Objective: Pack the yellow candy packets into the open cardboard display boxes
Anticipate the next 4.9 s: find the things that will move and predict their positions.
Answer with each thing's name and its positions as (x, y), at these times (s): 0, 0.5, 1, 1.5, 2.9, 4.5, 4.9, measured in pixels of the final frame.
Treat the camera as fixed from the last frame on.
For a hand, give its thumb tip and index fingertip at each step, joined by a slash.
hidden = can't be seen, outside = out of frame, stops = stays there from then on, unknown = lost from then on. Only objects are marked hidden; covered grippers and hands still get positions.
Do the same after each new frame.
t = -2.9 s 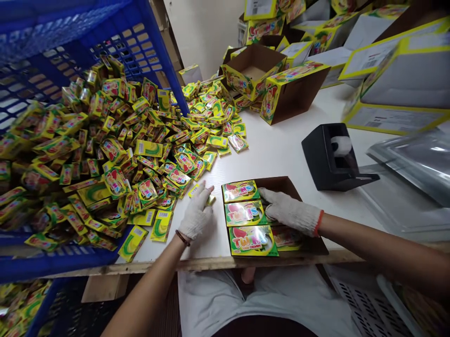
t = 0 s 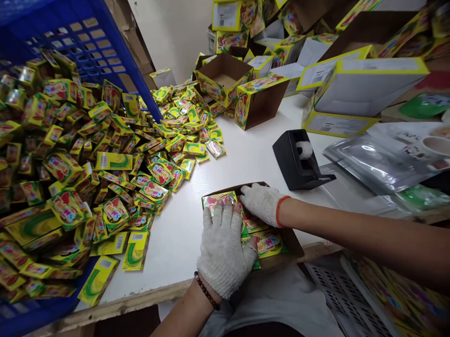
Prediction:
left hand: (252, 235)/(240, 207) (251, 234)/(239, 206) (251, 234)/(238, 206) (250, 234)/(238, 206) (248, 235)/(239, 206) (147, 207)/(150, 201) (146, 238)/(146, 236)
right hand: (251, 207)/(246, 204) (246, 203)/(244, 200) (250, 198)/(247, 196) (250, 199)/(248, 197) (249, 214)/(242, 204) (264, 234)/(245, 224) (243, 230)/(230, 221)

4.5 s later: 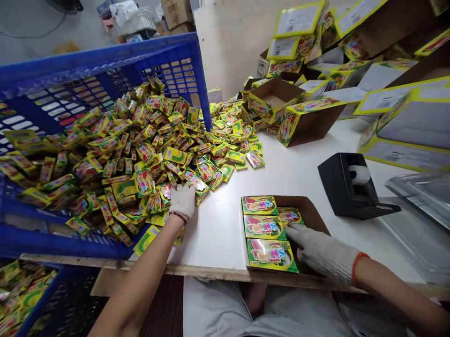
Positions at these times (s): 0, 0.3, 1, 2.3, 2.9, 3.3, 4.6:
yellow candy packet: hidden (201, 214) hidden (238, 234) (315, 258) (305, 259) (311, 259)
yellow candy packet: hidden hidden hidden (247, 249) (287, 232) (285, 233) hidden
left hand: (193, 195)/(194, 191) (198, 214)/(195, 215) (199, 233)/(197, 229) (196, 222)/(202, 213) (278, 272)/(282, 247) (277, 275)/(285, 249) (289, 263)/(281, 229)
right hand: (301, 247)/(280, 234) (287, 227)/(272, 220) unknown

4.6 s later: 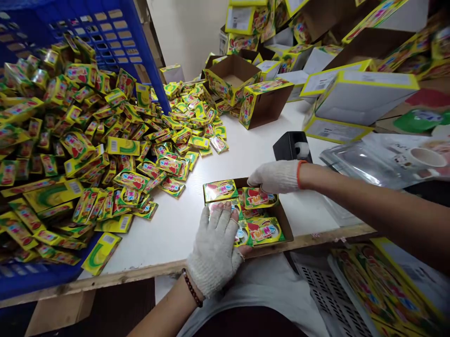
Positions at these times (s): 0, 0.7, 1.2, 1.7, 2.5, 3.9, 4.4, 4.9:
yellow candy packet: (172, 187) (178, 190) (219, 172) (248, 190) hidden hidden hidden hidden
yellow candy packet: hidden hidden hidden hidden hidden (245, 193) (252, 207) (252, 210)
left hand: (247, 241)/(239, 211) (185, 193)/(172, 183) (234, 202)/(218, 160) (249, 223)/(228, 193) (248, 223)/(229, 193) (232, 191)/(228, 181) (143, 215)/(150, 212) (155, 206)/(157, 202)
right hand: (264, 187)/(257, 192) (247, 202)/(238, 198) (225, 178)/(221, 180) (248, 189)/(244, 184) (247, 195)/(242, 193) (261, 183)/(252, 185) (256, 198)/(253, 200) (250, 206)/(244, 203)

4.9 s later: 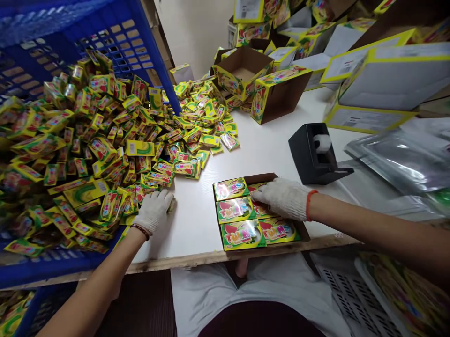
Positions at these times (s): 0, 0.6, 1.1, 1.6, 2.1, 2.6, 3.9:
yellow candy packet: (169, 205) (244, 176) (264, 184) (255, 190) (259, 189) stops
yellow candy packet: hidden hidden hidden hidden hidden (175, 185) (283, 232)
left hand: (169, 204)/(171, 200) (236, 188)/(238, 178) (256, 210)/(240, 185) (242, 207)/(235, 188) (159, 188)/(159, 178) (174, 191)/(166, 172) unknown
right hand: (263, 204)/(257, 201) (259, 174)/(249, 169) (273, 176)/(264, 175) (261, 189)/(255, 188) (266, 194)/(257, 193) (262, 184)/(253, 182) (285, 223)/(276, 222)

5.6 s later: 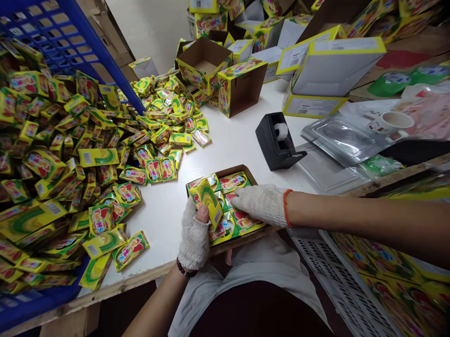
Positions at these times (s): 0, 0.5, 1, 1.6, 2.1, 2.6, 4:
yellow candy packet: (207, 201) (211, 196) (239, 176) (242, 220) (241, 214) hidden hidden
yellow candy packet: (131, 250) (131, 250) (131, 250) (131, 250) (131, 247) (177, 211) (236, 196)
yellow candy packet: (105, 242) (105, 242) (105, 242) (105, 242) (105, 242) (105, 242) (208, 197)
left hand: (202, 202)/(205, 189) (196, 184)/(217, 185) (235, 177)/(232, 173) (193, 219)/(190, 206) (137, 254)/(133, 240) (177, 198)/(165, 187) (226, 208)/(204, 184)
right hand: (244, 207)/(239, 205) (250, 198)/(236, 194) (231, 169)/(211, 160) (236, 234)/(226, 205) (232, 220)/(238, 215) (207, 216)/(192, 186) (234, 191)/(235, 192)

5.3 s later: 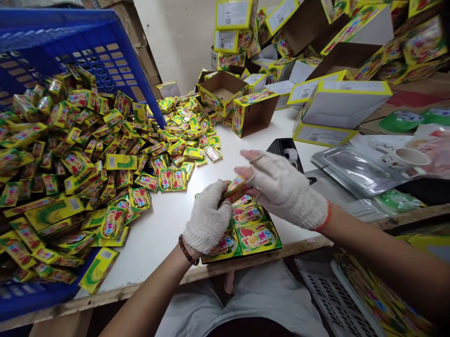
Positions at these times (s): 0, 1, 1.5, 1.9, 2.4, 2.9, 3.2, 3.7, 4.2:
yellow candy packet: (179, 180) (179, 180) (179, 180) (179, 180) (179, 180) (179, 180) (179, 180) (187, 185) (230, 188)
left hand: (232, 200)/(236, 192) (238, 239)/(239, 221) unknown
right hand: (245, 186)/(237, 178) (241, 192)/(239, 193) (247, 192)/(242, 186) (247, 186)/(243, 186) (243, 190)/(241, 191) (256, 182)/(248, 182) (256, 188)/(247, 186) (238, 179)/(230, 173) (232, 175)/(229, 179)

